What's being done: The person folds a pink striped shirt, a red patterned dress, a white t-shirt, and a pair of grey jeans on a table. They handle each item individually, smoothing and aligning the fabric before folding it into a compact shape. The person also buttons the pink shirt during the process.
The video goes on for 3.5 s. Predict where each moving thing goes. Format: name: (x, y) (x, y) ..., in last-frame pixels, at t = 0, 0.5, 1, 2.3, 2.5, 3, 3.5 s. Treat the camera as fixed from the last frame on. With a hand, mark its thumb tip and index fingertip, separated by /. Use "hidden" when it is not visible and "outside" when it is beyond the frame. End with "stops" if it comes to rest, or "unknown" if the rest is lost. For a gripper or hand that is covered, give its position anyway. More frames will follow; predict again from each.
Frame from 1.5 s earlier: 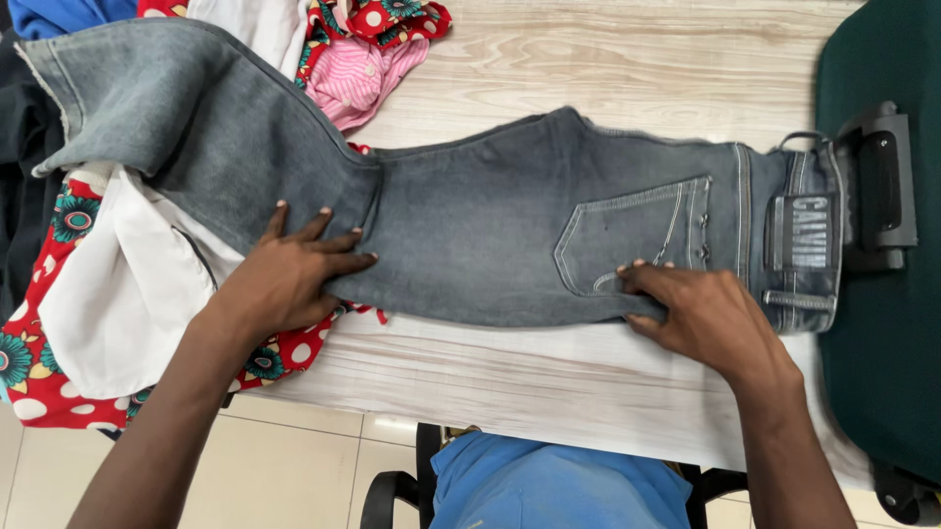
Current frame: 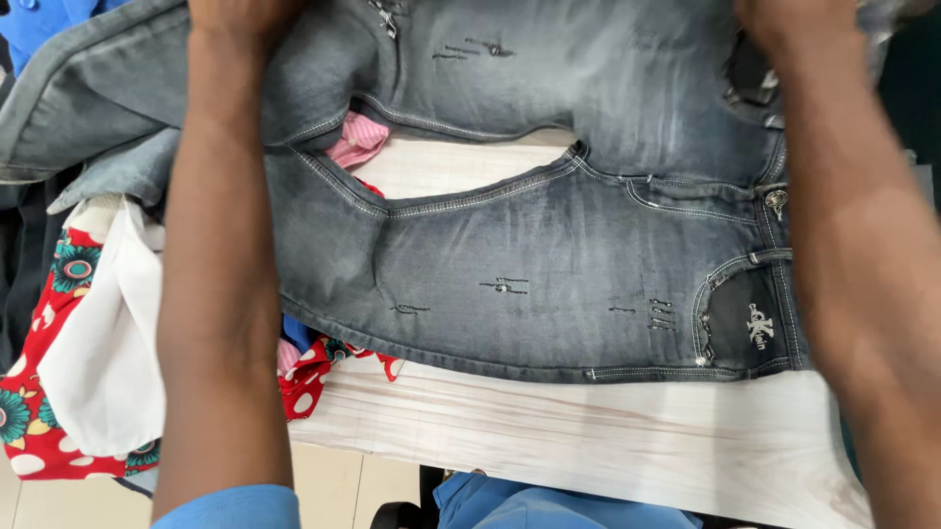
grey jeans: hidden (457, 243) (458, 255) (482, 259) (490, 235) (492, 219) (480, 220)

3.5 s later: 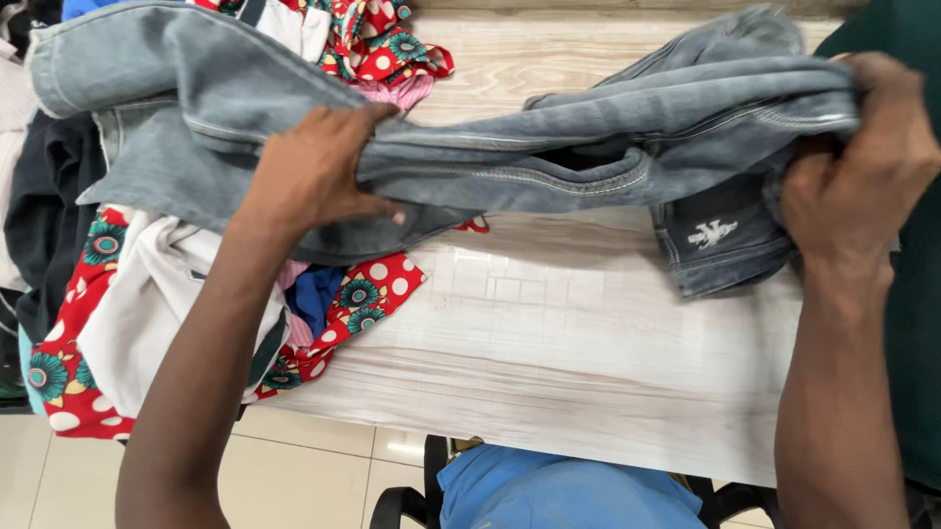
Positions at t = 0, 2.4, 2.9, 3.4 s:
grey jeans: (470, 165) (174, 176) (181, 117) (356, 74)
left hand: (388, 209)/(380, 120) (19, 383)/(2, 383) (200, 220)/(158, 172) (679, 106)/(685, 66)

